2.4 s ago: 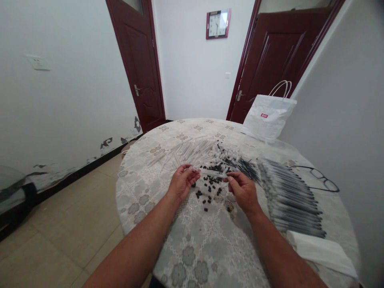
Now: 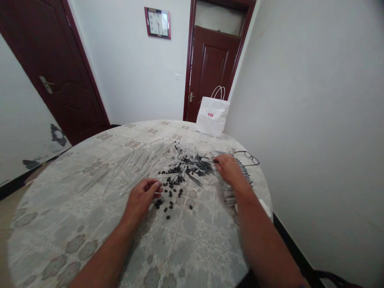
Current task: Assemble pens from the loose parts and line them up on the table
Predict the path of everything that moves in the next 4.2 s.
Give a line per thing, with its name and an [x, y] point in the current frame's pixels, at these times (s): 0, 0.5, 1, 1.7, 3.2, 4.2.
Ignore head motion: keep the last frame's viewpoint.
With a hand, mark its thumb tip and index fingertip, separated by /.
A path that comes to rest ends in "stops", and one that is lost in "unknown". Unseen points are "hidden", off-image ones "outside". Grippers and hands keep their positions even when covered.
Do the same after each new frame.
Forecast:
clear pen with black refill: [216, 160] [228, 159] [225, 160] hidden hidden hidden
left hand: [162, 182]/[160, 184] [154, 180]/[152, 181] [132, 182]/[134, 180] [153, 188]/[156, 187] [154, 180]/[156, 182] [163, 188]/[163, 186]
right hand: [216, 164]/[214, 162] [233, 161]/[230, 160] [230, 161]/[229, 160] [172, 177]/[174, 177] [160, 187]/[162, 186] [182, 176]/[183, 172]

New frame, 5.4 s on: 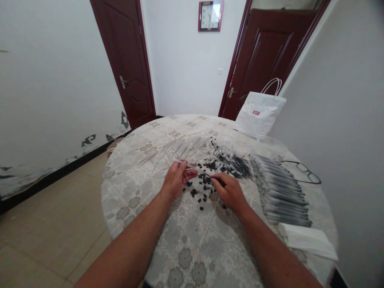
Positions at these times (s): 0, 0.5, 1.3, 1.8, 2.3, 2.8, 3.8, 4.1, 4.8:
clear pen barrel: [187, 165] [190, 169] [204, 182] [183, 167] [187, 167] [194, 169] [196, 171] stops
left hand: [187, 162]/[186, 163] [192, 164]/[194, 167] [213, 186]/[215, 186] [186, 164]/[189, 165] [192, 166]/[192, 166] [197, 170]/[196, 168] [200, 172]/[199, 170] [201, 173]/[199, 170] [202, 174]/[200, 172]
right hand: [213, 180]/[211, 180] [213, 181]/[211, 181] [227, 173]/[214, 170] [231, 191]/[234, 193] [219, 198]/[218, 198] [210, 178]/[208, 174] [210, 178]/[211, 177] [210, 179]/[210, 178] [212, 180]/[210, 186]

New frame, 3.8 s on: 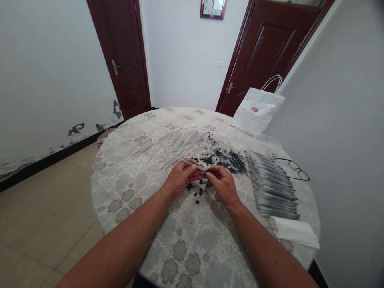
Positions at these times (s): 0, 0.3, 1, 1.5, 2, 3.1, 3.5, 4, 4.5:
clear pen barrel: [194, 165] [194, 165] [196, 167] [194, 166] [195, 167] [195, 167] [195, 167] [200, 169] [203, 168]
right hand: [207, 173]/[208, 172] [207, 173]/[207, 172] [209, 174]/[206, 180] [209, 176]/[208, 178] [209, 177]/[208, 178] [210, 175]/[209, 183] [209, 177]/[208, 178] [213, 174]/[212, 184] [211, 175]/[209, 173]

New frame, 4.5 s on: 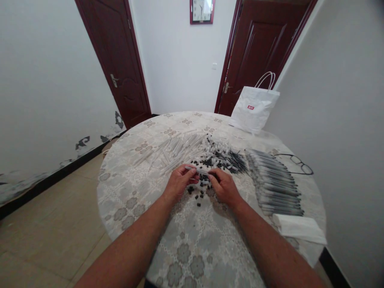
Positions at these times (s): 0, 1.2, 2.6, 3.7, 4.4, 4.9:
clear pen barrel: [202, 171] hidden [198, 169] [199, 171] [273, 163] [263, 161]
left hand: [196, 170]/[196, 169] [206, 179]/[206, 177] [188, 164]/[187, 164] [194, 169]/[192, 165] [194, 169]/[193, 167] [182, 162]/[183, 161]

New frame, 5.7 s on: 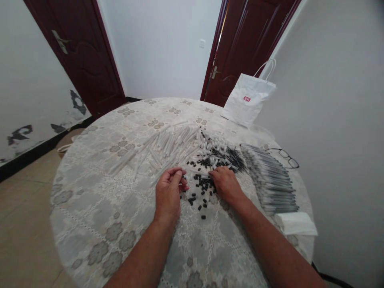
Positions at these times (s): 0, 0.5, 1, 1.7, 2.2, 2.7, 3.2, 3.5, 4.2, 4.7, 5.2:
clear pen barrel: hidden hidden [179, 172] [180, 172] [185, 175] [192, 178] [195, 179] [198, 179] [198, 181] [207, 189] [186, 176]
thin black ink refill: hidden hidden hidden [225, 171] [221, 169] [221, 180] [228, 186] [215, 182] [211, 183] hidden hidden
left hand: [182, 171]/[181, 170] [194, 176]/[193, 173] [199, 176]/[197, 177] [198, 176]/[195, 178] [198, 175]/[198, 177] [201, 179]/[201, 178] [201, 179]/[201, 178] [201, 179]/[200, 178] [203, 181]/[202, 179] [215, 191]/[216, 189] [193, 174]/[195, 177]
right hand: [212, 177]/[210, 175] [221, 174]/[219, 173] [216, 181]/[211, 177] [234, 178]/[233, 178] [223, 179]/[219, 169] [220, 184]/[219, 180] [220, 187]/[217, 177] [234, 175]/[224, 173] [229, 180]/[221, 175] [232, 177]/[219, 165] [221, 184]/[214, 183]

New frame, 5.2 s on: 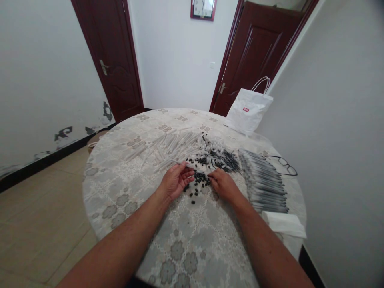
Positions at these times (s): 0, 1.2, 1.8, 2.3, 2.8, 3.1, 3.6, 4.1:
clear pen barrel: [180, 164] [180, 151] [185, 155] [193, 160] [195, 161] [195, 161] stops
small pen tip: hidden hidden [221, 165] [212, 165] [210, 166] [210, 167] hidden hidden
left hand: [186, 163]/[187, 166] [184, 150]/[186, 152] [192, 155]/[193, 156] [200, 160]/[200, 161] [202, 162]/[202, 161] [203, 163]/[203, 162] [204, 164]/[204, 164] [206, 165]/[205, 165]
right hand: [212, 179]/[207, 178] [224, 174]/[222, 172] [222, 167]/[220, 165] [215, 167]/[215, 165] [213, 169]/[213, 167] stops

